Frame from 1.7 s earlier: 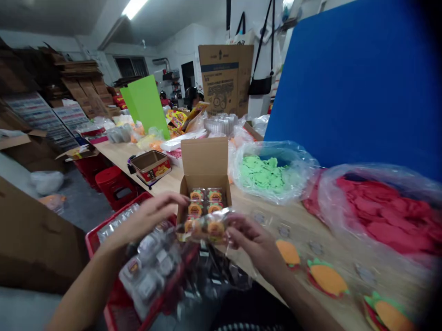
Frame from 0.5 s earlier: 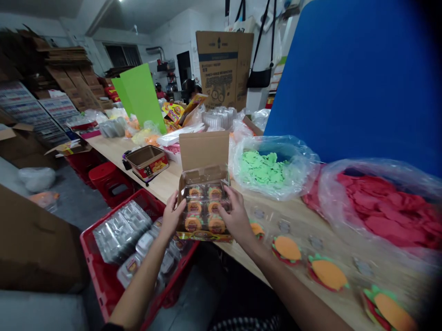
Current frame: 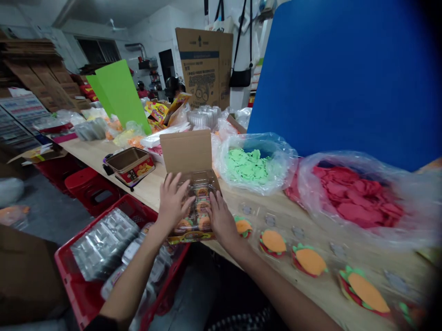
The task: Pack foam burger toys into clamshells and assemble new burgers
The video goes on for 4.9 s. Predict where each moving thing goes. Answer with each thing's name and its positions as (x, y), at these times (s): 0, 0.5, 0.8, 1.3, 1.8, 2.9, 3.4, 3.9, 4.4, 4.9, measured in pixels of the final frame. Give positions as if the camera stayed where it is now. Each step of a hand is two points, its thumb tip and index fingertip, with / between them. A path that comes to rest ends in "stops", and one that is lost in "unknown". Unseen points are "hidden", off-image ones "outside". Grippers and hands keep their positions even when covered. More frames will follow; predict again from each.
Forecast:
left hand: (194, 197)/(190, 181) (213, 178)/(211, 176) (209, 176)/(209, 178) (209, 177)/(209, 176) (203, 175)/(202, 176) (209, 203)/(209, 195) (248, 240)/(252, 229) (251, 253)/(260, 246) (252, 243)/(255, 237) (251, 243)/(253, 235)
right hand: (208, 208)/(210, 194) (210, 210)/(210, 199) (202, 227)/(201, 208) (207, 222)/(201, 210) (205, 230)/(201, 210) (220, 221)/(217, 204) (257, 201)/(259, 201) (260, 199)/(259, 198) (253, 198)/(252, 198) (252, 205)/(246, 203)

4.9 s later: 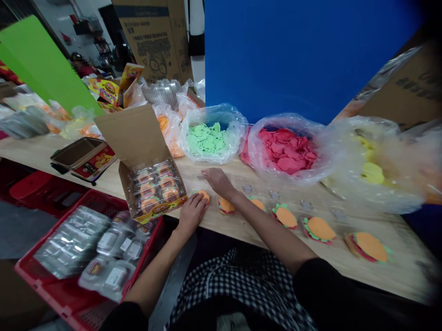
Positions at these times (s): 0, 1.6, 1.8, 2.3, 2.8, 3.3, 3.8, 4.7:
foam burger in clear clamshell: (202, 198) (202, 208) (203, 209) (200, 215) (216, 224) (238, 240) (245, 246) (265, 310)
right hand: (205, 176)/(201, 175) (210, 229)/(202, 227) (213, 230)/(208, 228) (215, 217)/(216, 219) (240, 231)/(239, 241) (279, 241)/(272, 251) (287, 240)/(288, 253) (289, 321)/(294, 327)

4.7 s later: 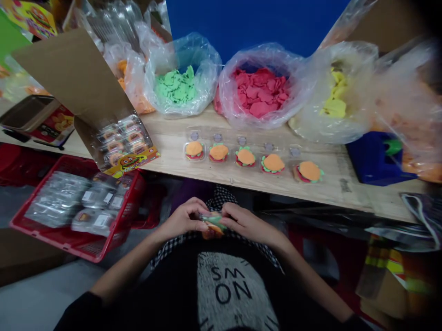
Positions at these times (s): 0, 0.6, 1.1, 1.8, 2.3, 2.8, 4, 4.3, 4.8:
foam burger in clear clamshell: (214, 223) (215, 225) (217, 221) (217, 225) (228, 219) (224, 211) (225, 218) (223, 219) (224, 215)
left hand: (207, 229)/(209, 218) (212, 217)/(212, 216) (214, 212)/(214, 214) (219, 213)/(223, 216) (227, 219)/(224, 209) (226, 224)/(226, 200) (225, 209)/(224, 211) (225, 208)/(221, 212) (220, 207)/(220, 210)
right hand: (221, 222)/(226, 225) (222, 221)/(230, 229) (226, 218)/(234, 225) (226, 221)/(234, 227) (234, 210)/(240, 216) (226, 206)/(229, 207) (226, 214)/(230, 221) (226, 214)/(231, 220) (231, 214)/(238, 219)

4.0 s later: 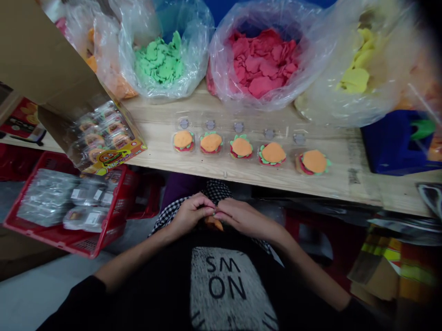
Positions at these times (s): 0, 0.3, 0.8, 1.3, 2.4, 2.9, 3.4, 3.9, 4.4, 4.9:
foam burger in clear clamshell: (214, 221) (212, 221) (213, 218) (213, 211) (203, 179) (199, 173) (205, 216) (194, 219) (188, 217) (187, 219)
left hand: (214, 211)/(213, 213) (214, 210)/(211, 213) (209, 209)/(210, 211) (214, 217)/(212, 200) (199, 173)/(207, 172) (197, 173)/(196, 167) (194, 210)/(195, 204) (190, 208)/(192, 207) (187, 207)/(192, 206) (187, 210)/(190, 210)
right hand: (215, 217)/(220, 223) (216, 216)/(222, 221) (220, 218)/(229, 222) (220, 199)/(226, 206) (213, 168)/(219, 179) (211, 175)/(216, 180) (198, 204)/(204, 205) (196, 210)/(198, 208) (192, 208)/(198, 209) (190, 212)/(198, 214)

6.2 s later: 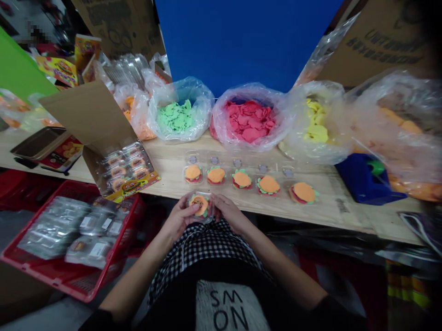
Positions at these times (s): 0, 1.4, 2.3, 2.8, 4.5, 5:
foam burger in clear clamshell: (200, 206) (197, 240) (192, 238) (190, 222) hidden (226, 176)
left hand: (199, 207)/(197, 195) (195, 231)/(196, 232) (188, 227)/(186, 230) (192, 222)/(188, 207) unknown
right hand: (211, 195)/(213, 207) (195, 235)/(204, 239) (198, 229)/(206, 235) (199, 215)/(203, 220) (415, 180)/(412, 188) (376, 190)/(373, 195)

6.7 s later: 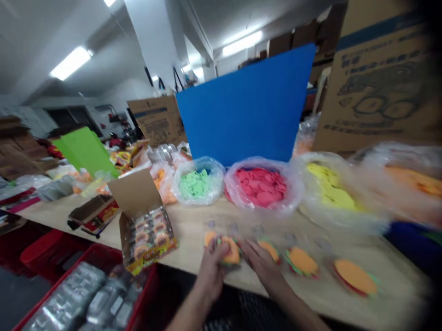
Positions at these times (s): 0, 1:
left hand: (227, 242)/(227, 238) (231, 254)/(222, 238)
right hand: (241, 241)/(238, 249) (239, 250)/(241, 259)

